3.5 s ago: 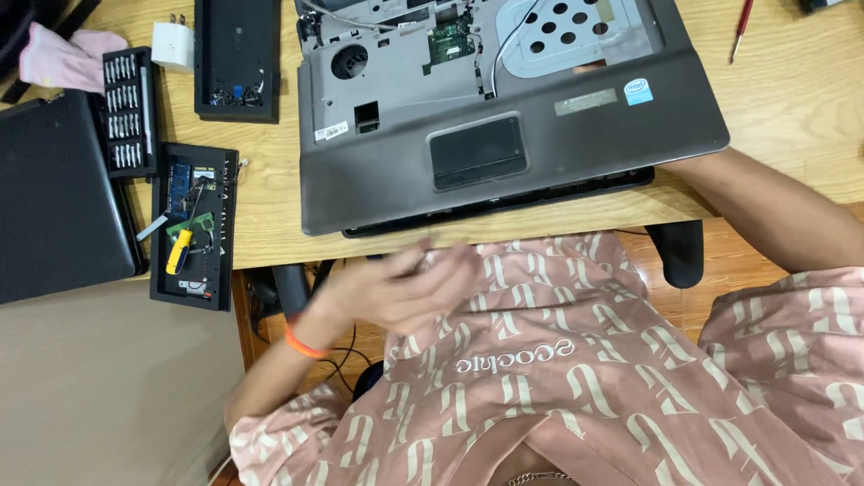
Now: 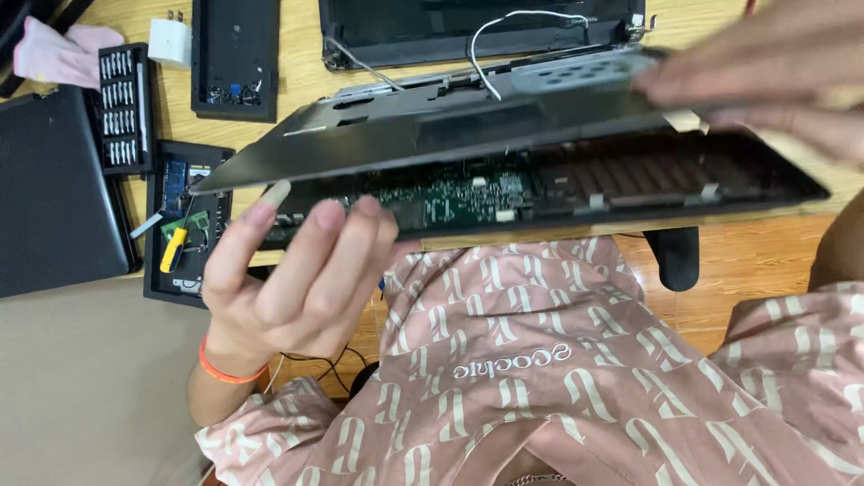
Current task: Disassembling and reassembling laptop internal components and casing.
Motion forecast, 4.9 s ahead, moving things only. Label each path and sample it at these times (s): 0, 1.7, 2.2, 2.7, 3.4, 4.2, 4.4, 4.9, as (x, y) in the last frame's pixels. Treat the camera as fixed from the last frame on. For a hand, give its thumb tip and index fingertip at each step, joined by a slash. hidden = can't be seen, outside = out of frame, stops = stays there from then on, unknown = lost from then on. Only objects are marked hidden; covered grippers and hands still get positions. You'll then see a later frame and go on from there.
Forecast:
grey HP laptop with black underside: (506, 142) (484, 124) (493, 140) (492, 152) (501, 153) (538, 165) (573, 152) (494, 50)
left hand: (388, 239)/(374, 209) (465, 277)/(446, 204) (468, 285)/(441, 205) (465, 289)/(436, 205) (449, 276)/(428, 236) (378, 269)/(389, 257) (385, 274)/(359, 245) outside

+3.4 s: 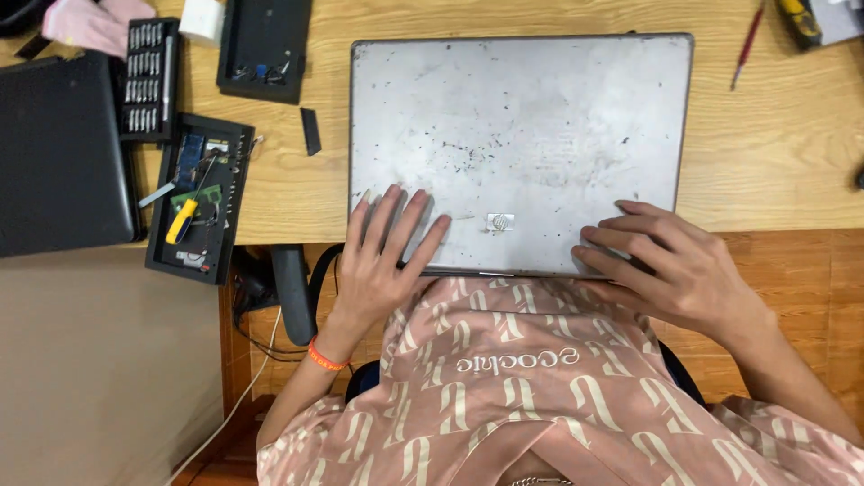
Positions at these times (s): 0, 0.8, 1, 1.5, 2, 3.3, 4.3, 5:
grey HP laptop with black underside: (517, 155) (553, 161) (587, 150) (523, 59) (514, 64) (537, 84) (498, 104) (500, 118)
black memory compartment cover: hidden hidden hidden (498, 73) (498, 73) (498, 73) (484, 57) (452, 10)
left hand: (454, 269)/(441, 224) (395, 245)/(407, 233) (406, 243)/(387, 210) outside outside (461, 190)/(506, 125) (474, 15)/(434, 25) outside/(439, 5)
right hand: (585, 285)/(574, 256) (682, 243)/(747, 174) (762, 106)/(821, 65) outside outside (680, 62)/(684, 99) (476, 308)/(476, 293) (527, 257)/(522, 257)

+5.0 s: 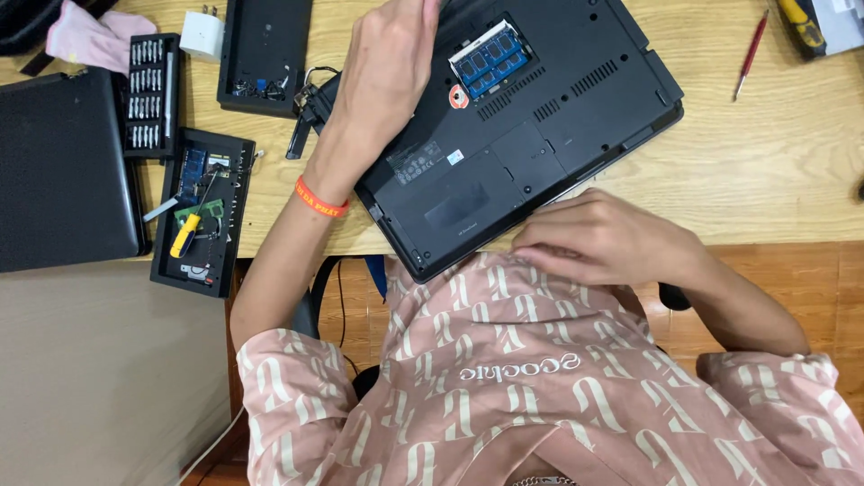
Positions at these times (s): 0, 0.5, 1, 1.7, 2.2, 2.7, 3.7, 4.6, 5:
grey HP laptop with black underside: (497, 121) (494, 123) (496, 122) (481, 119) (474, 114) stops
black memory compartment cover: (443, 16) (465, 56) (495, 58) (461, 60) (450, 58) (449, 18) (456, 58) (505, 42) (492, 66)
left hand: (438, 2)/(432, 7) (512, 90)/(513, 41) (506, 90)/(469, 10) (421, 53)/outside (453, 96)/(433, 5) (424, 43)/(429, 1) (422, 51)/(432, 10) (450, 89)/(474, 38) (463, 92)/(494, 21)
right hand: (527, 264)/(523, 263) (541, 234)/(547, 235) (552, 230)/(549, 223) (507, 89)/(474, 59) unknown

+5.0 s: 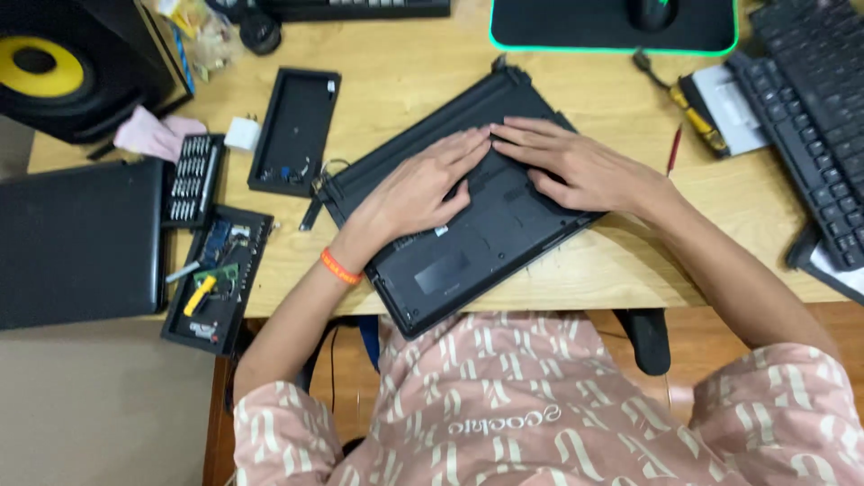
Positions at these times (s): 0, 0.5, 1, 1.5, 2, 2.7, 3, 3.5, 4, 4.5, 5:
black computer mouse with green logo: (653, 11) (653, 11) outside outside outside outside stops
right hand: (535, 180)/(503, 140) (639, 84)/(643, 42) outside outside outside outside outside outside outside outside outside

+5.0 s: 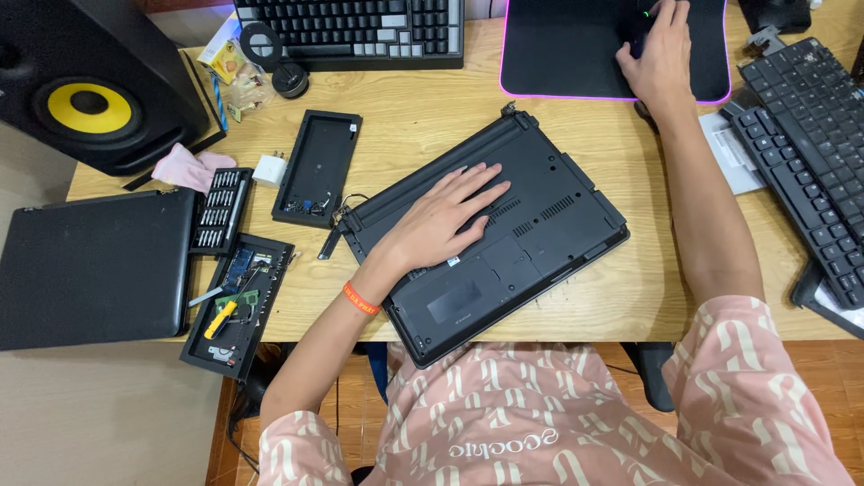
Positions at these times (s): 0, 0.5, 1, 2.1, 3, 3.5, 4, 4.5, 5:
red precision screwdriver: (681, 209) (681, 209) (681, 209) (681, 209) (660, 203) (588, 184) (570, 202) (542, 227) (473, 244)
black computer mouse with green logo: (644, 27) (640, 31) (640, 29) (650, 59) (650, 59) hidden hidden hidden hidden
left hand: (485, 221)/(507, 184) (485, 222)/(506, 184) (485, 221)/(506, 183) (481, 215)/(505, 179) (465, 190)/(450, 141) (471, 209)/(470, 154) (448, 177)/(439, 169) (443, 180)/(440, 160) (423, 327)/(417, 259)
right hand: (631, 51)/(657, 13) (627, 52)/(652, 16) (623, 51)/(648, 12) (660, 162)/(673, 151) (649, 208)/(670, 213) (578, 183)/(587, 178) (574, 191)/(570, 193) (554, 226)/(547, 221) (481, 246)/(476, 242)

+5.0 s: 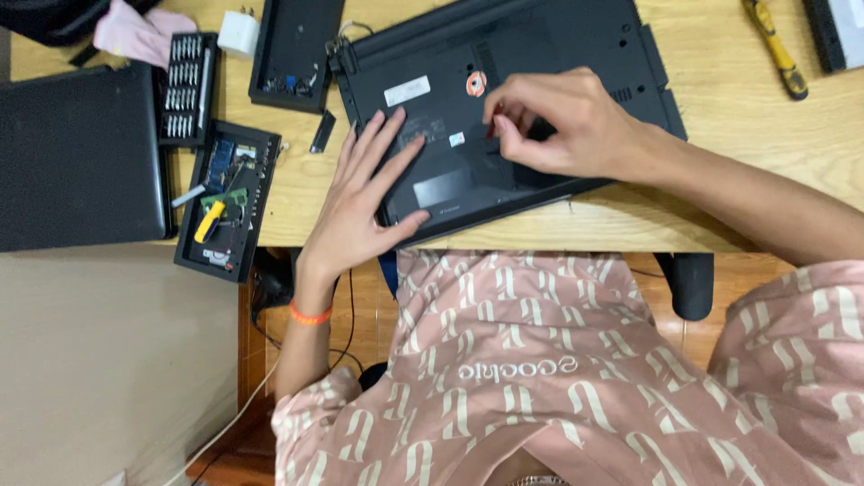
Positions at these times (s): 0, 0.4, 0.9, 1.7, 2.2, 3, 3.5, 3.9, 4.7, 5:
red precision screwdriver: (494, 121) (496, 122) (503, 127) (490, 123) (493, 98) (494, 93) (493, 103) (487, 110) (496, 120) (489, 122)
left hand: (431, 221)/(421, 142) (425, 224)/(424, 151) (396, 171)/(414, 154) (485, 157)/(485, 145) (489, 152)/(473, 138) (448, 114)/(469, 98) (450, 117)/(468, 105) (465, 116)/(476, 99) (488, 132)/(481, 116) (488, 130)/(476, 116)
right hand: (501, 123)/(494, 117) (499, 120)/(493, 114) (507, 124)/(501, 128) (491, 134)/(490, 136) (488, 126)/(488, 125) (489, 106)/(489, 123) (485, 122)/(487, 134) (485, 129)/(488, 138) (489, 148)/(491, 136) (487, 148)/(487, 135)

